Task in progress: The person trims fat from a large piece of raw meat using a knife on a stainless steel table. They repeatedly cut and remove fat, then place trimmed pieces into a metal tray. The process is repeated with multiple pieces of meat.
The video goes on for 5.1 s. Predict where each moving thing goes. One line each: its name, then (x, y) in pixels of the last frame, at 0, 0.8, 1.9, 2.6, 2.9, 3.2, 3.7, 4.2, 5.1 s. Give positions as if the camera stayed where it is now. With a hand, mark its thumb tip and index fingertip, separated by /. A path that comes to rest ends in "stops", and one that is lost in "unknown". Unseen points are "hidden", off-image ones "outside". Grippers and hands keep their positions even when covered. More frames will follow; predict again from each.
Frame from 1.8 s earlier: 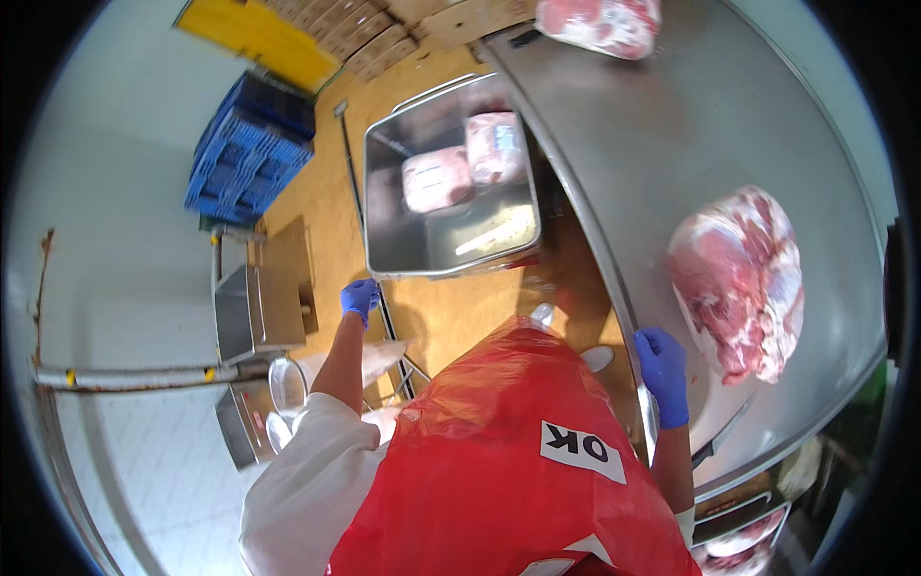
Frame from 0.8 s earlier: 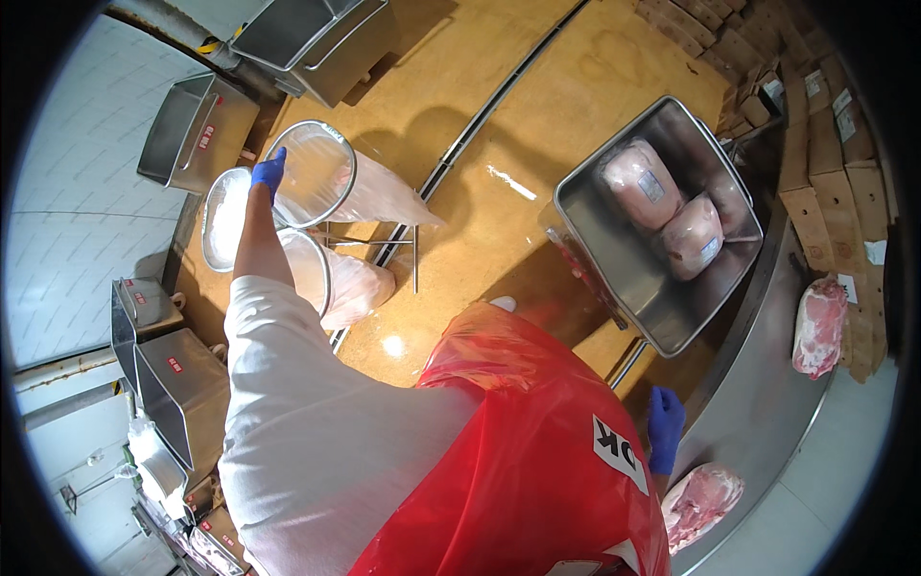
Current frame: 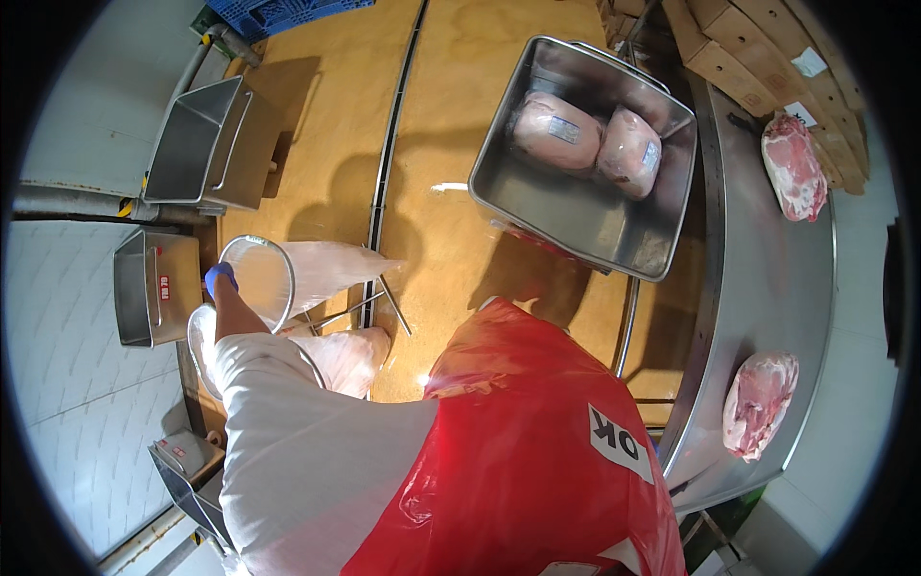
large raw pork leg: (758, 405) (758, 405) (743, 376) (728, 366) (728, 374) (730, 367) (730, 358) (728, 366) (728, 369)
long black-handled knife: (682, 479) (682, 479) (680, 474) (720, 489) (721, 479) (709, 462) (706, 475) (720, 490) (717, 466)
left hand: (226, 263)/(231, 271) (506, 194)/(500, 181) (776, 390)/(789, 366) (780, 372)/(786, 346) (780, 377)/(785, 348) (783, 369)/(786, 337) (784, 361)/(783, 328) (782, 370)/(782, 342) (782, 369)/(784, 337)
right hand: (631, 438)/(630, 444) (636, 423)/(635, 428) (655, 483)/(656, 484) (707, 502)/(697, 502) (710, 490)/(699, 492) (696, 470)/(686, 469) (687, 485)/(685, 483) (704, 504)/(706, 496) (700, 474)/(702, 472)

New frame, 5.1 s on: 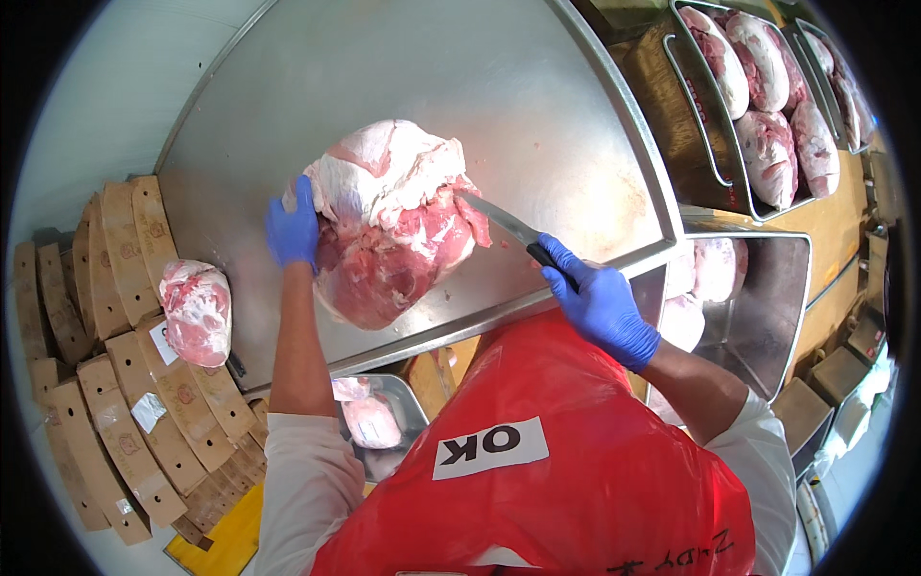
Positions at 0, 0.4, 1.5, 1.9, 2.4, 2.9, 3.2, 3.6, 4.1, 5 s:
large raw pork leg: (393, 222) (384, 225) (385, 230) (390, 230) (391, 238) (386, 235) (395, 235) (380, 233) (367, 232) (390, 238)
long black-handled knife: (518, 233) (513, 232) (484, 210) (533, 235) (539, 246) (538, 243) (550, 217) (515, 231) (499, 241) (544, 211)
left hand: (305, 180)/(283, 198) (296, 189)/(280, 214) (294, 226)/(288, 255) (299, 202)/(288, 220) (303, 193)/(289, 211) (298, 197)/(292, 220) (304, 188)/(294, 208) (292, 200)/(282, 217) (289, 207)/(277, 229) (296, 198)/(289, 222)
right hand: (549, 274)/(547, 239) (539, 274)/(540, 240) (510, 257)/(511, 222) (568, 274)/(564, 242) (572, 279)/(562, 250) (576, 276)/(566, 251) (591, 237)/(577, 217) (542, 273)/(540, 238) (519, 284)/(522, 250) (573, 215)/(571, 209)

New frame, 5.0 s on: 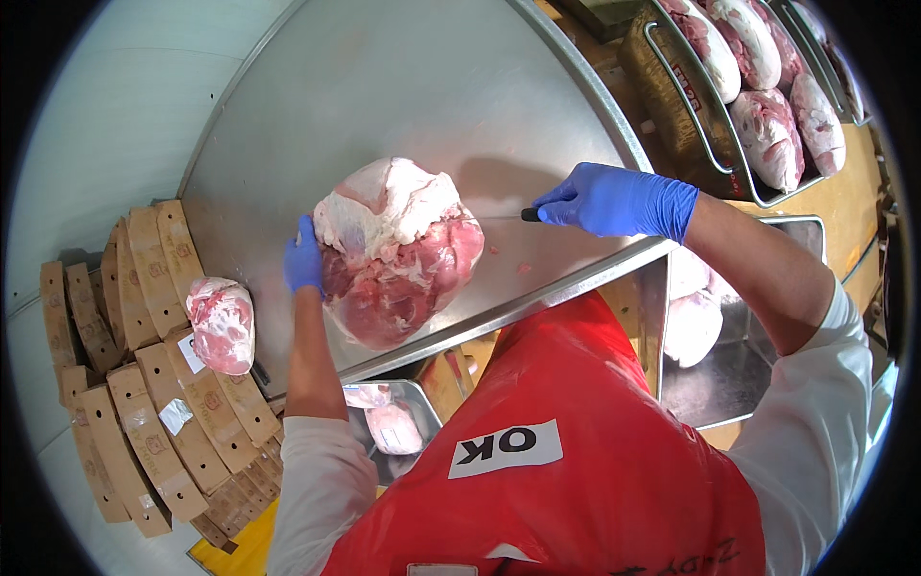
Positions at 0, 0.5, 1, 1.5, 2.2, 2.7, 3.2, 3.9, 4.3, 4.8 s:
large raw pork leg: (396, 252) (398, 235) (387, 242) (378, 239) (382, 236) (391, 219) (398, 187) (396, 180) (390, 190) (396, 190)
long black-handled knife: (518, 216) (471, 191) (501, 216) (499, 213) (475, 223) (516, 198) (549, 191) (559, 202) (542, 222) (503, 276)
left hand: (306, 220)/(303, 242) (315, 247)/(313, 270) (299, 224)/(299, 238) (292, 218)/(304, 232) (291, 233)/(309, 241) (297, 251)/(305, 255) (464, 229)/(427, 186) (436, 245)/(411, 202) (402, 266)/(378, 231) (408, 263)/(410, 256)
right hand: (543, 218)/(547, 212) (500, 220)/(500, 195) (535, 241)/(526, 207) (528, 240)/(538, 217) (492, 255)/(501, 257) (523, 244)/(530, 251) (567, 246)/(584, 232) (586, 261)/(600, 244) (578, 273)/(585, 250) (569, 303)/(570, 274)

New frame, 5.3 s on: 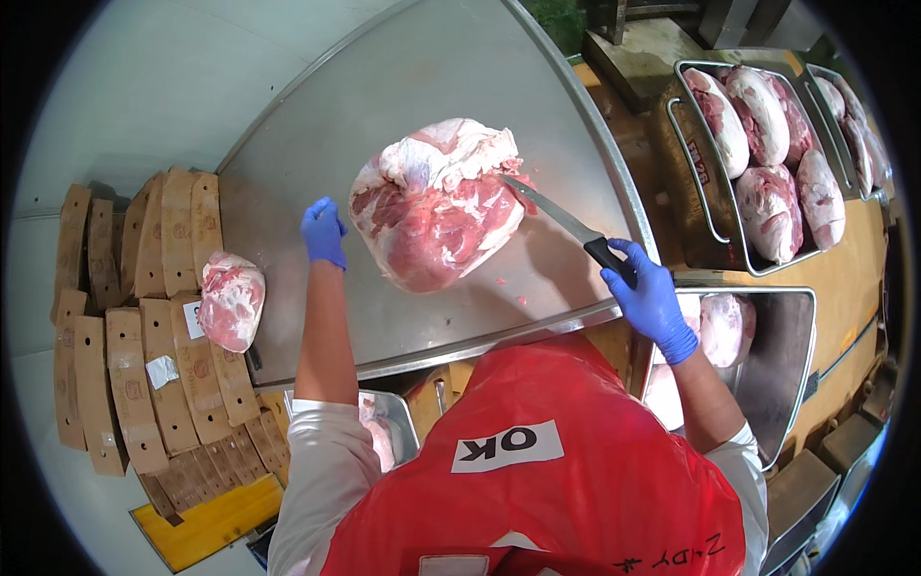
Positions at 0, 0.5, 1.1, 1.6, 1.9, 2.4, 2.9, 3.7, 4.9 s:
large raw pork leg: (436, 203) (451, 201) (456, 202) (449, 207) (443, 206) (445, 207) (439, 207) (435, 208) (431, 211)
long black-handled knife: (570, 225) (562, 227) (580, 247) (568, 220) (558, 235) (573, 229) (557, 241) (565, 230) (562, 225)
left hand: (330, 200)/(333, 195) (370, 174)/(372, 161) (374, 160)/(383, 147) (365, 165)/(372, 147) (355, 169)/(359, 151) (357, 159)/(366, 140) (355, 164)/(365, 144) (350, 172)/(359, 155) (346, 183)/(353, 166)
right hand: (606, 272)/(612, 246) (602, 268)/(594, 239) (615, 279)/(610, 256) (600, 236)/(593, 230) (580, 276)/(573, 265) (601, 250)/(591, 240) (577, 269)/(570, 250) (591, 254)/(580, 237) (583, 243)/(573, 235)

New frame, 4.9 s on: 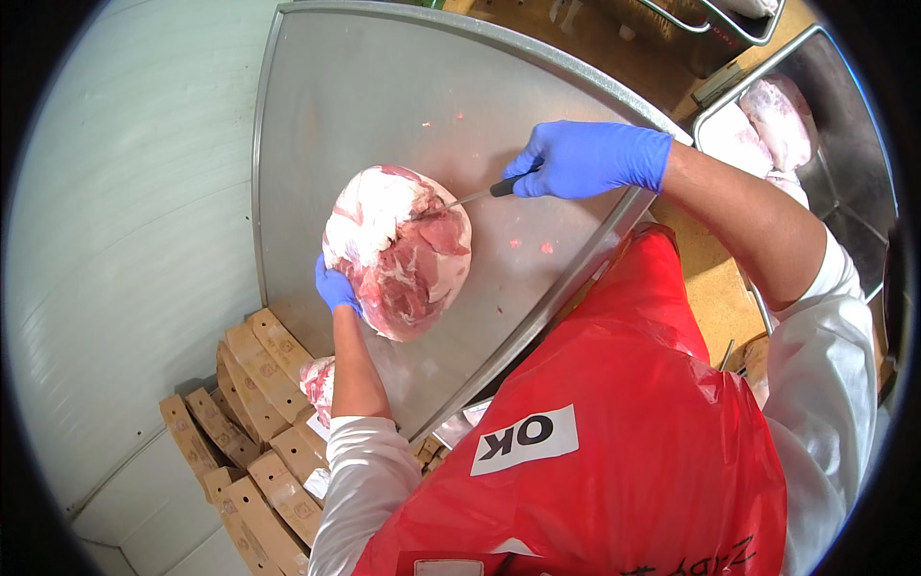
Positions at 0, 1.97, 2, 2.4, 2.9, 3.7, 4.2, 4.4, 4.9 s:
large raw pork leg: (397, 251) (393, 256) (395, 256) (400, 256) (400, 256) (410, 255) (416, 234) (408, 236) (419, 235)
long black-handled knife: (486, 193) (473, 230) (474, 230) (500, 206) (497, 213) (485, 223) stops
left hand: (333, 269)/(327, 252) (330, 283)/(325, 275) (331, 281)/(326, 272) (333, 273)/(330, 261) (333, 273)/(334, 262) (337, 267)/(337, 258) (349, 271)/(348, 268) (347, 277)/(346, 276) (349, 284)/(350, 280)
right hand: (518, 196)/(512, 187) (512, 261)/(500, 228) (517, 262)/(503, 227) (542, 215)/(523, 203) (541, 229)/(519, 206) (520, 224)/(518, 219) (516, 244)/(517, 206) (515, 259)/(513, 218) (520, 242)/(516, 219)

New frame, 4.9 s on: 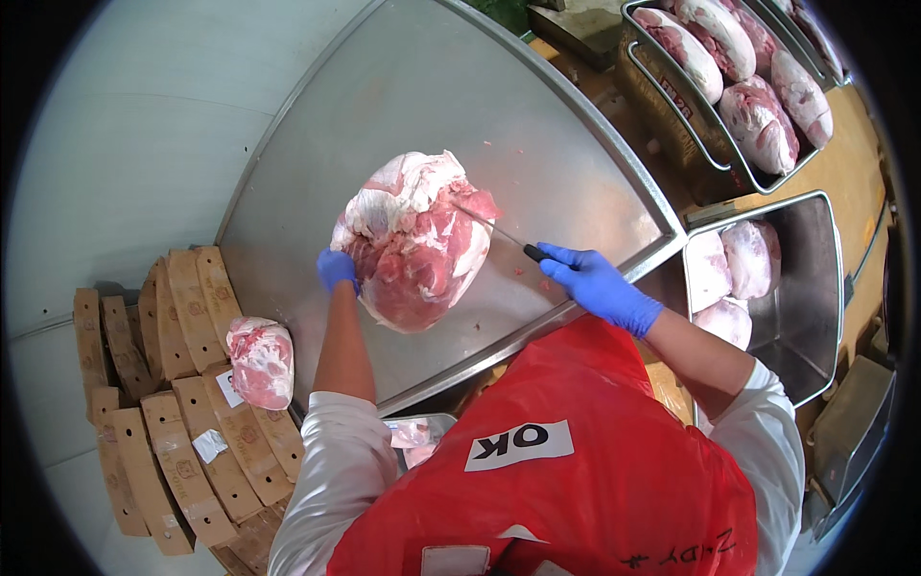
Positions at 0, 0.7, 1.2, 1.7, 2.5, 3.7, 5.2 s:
large raw pork leg: (413, 239) (400, 256) (389, 266) (390, 275) (439, 265) (426, 271) (428, 267)
long black-handled knife: (514, 239) (527, 225) (530, 210) (514, 225) (525, 245) (484, 224) (487, 214)
left hand: (330, 255)/(331, 253) (326, 241)/(333, 236) (316, 244)/(327, 243) (319, 244)/(329, 244) (347, 255)/(352, 253) (345, 282)/(346, 283) (348, 288)/(351, 287)
right hand: (544, 262)/(539, 247) (564, 241)/(551, 221) (573, 224)/(549, 204) (547, 238)/(525, 219) (547, 249)/(553, 242) (507, 205)/(519, 209) (519, 228)/(528, 232)

